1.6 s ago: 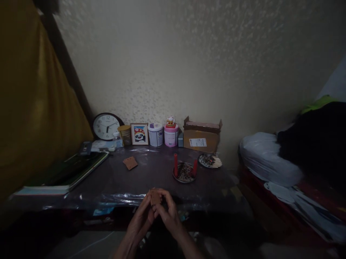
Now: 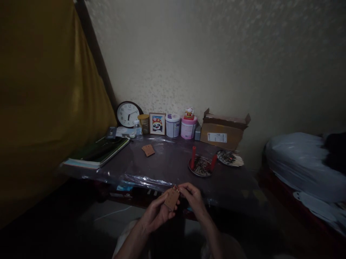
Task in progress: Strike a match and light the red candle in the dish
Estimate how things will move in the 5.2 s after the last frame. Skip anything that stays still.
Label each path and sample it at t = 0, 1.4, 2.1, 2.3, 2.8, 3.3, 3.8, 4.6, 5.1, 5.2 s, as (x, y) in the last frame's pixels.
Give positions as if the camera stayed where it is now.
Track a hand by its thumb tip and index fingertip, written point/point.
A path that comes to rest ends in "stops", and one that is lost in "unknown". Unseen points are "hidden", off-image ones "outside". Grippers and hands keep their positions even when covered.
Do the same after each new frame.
matchstick: hidden hidden hidden hidden hidden hidden (179, 194) (181, 193) (182, 186) (181, 186)
left hand: (168, 193)/(176, 190) (169, 196)/(176, 192) (169, 196)/(177, 195) (169, 197)/(177, 196) (171, 201)/(176, 193) (169, 198)/(178, 192) (169, 198)/(178, 191) (167, 197)/(176, 188) (166, 194)/(172, 183) (167, 195)/(172, 184)
right hand: (181, 187)/(178, 190) (180, 194)/(177, 198) (181, 196)/(177, 201) (181, 197)/(178, 202) (182, 198)/(180, 202) (183, 199)/(181, 202) (183, 195)/(178, 199) (186, 192)/(181, 192) (185, 189)/(186, 190) (185, 188)/(186, 189)

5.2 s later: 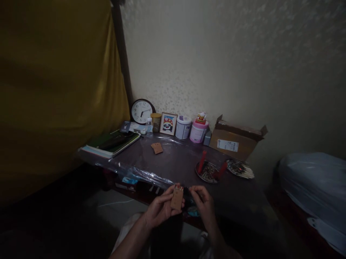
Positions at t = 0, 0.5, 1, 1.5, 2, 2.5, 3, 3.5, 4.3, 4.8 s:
brown cardboard matchbook: (177, 199) (177, 200) (178, 201) (176, 194) (176, 192) (178, 192) (179, 193) (179, 197) (180, 222) (179, 220)
matchstick: (188, 189) (186, 189) (185, 189) (185, 195) (182, 199) hidden hidden hidden (199, 212) (206, 209)
left hand: (174, 195)/(179, 185) (174, 196)/(180, 186) (174, 197)/(180, 187) (173, 191)/(176, 181) (172, 189)/(176, 183) (172, 188)/(176, 182) (173, 190)/(177, 184) (176, 201)/(178, 188) (174, 223)/(179, 217) (174, 224)/(179, 214)
right hand: (192, 192)/(192, 192) (190, 194)/(189, 194) (189, 195)/(189, 195) (189, 197)/(188, 199) (184, 200)/(183, 201) (184, 200)/(183, 202) (185, 200)/(184, 201) (185, 206)/(185, 205) (198, 220)/(198, 211) (206, 214)/(208, 205)

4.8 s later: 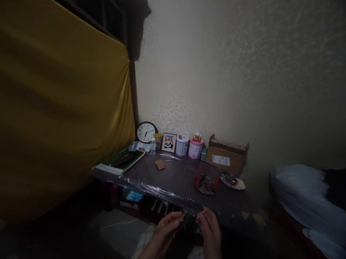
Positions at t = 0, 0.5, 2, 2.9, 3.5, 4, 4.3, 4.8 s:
brown cardboard matchbook: (181, 218) (181, 210) (180, 205) (180, 203) (171, 205) (166, 210) stops
matchstick: (202, 212) (186, 209) (185, 205) (191, 197) (200, 194) (203, 192) stops
left hand: (178, 221)/(181, 214) (177, 213)/(179, 208) (176, 209)/(177, 205) (178, 203)/(179, 201) (166, 206)/(168, 202) (162, 212)/(163, 208) stops
right hand: (202, 215)/(204, 210) (193, 216)/(191, 214) (192, 213)/(189, 210) (199, 201)/(197, 201) (205, 196)/(205, 197) (210, 194)/(208, 195) stops

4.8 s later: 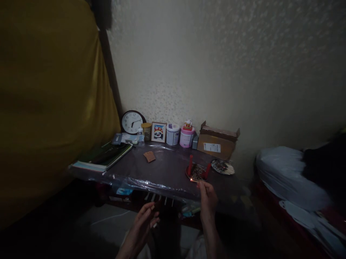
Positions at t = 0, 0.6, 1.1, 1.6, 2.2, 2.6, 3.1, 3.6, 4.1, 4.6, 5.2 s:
matchstick: (195, 181) (194, 177) (195, 169) (196, 161) (196, 158) (196, 156) stops
right hand: (200, 183)/(199, 183) (198, 178)/(197, 178) (199, 170)/(198, 171) (200, 161)/(199, 161) (200, 159)/(199, 158) (199, 157)/(198, 157) stops

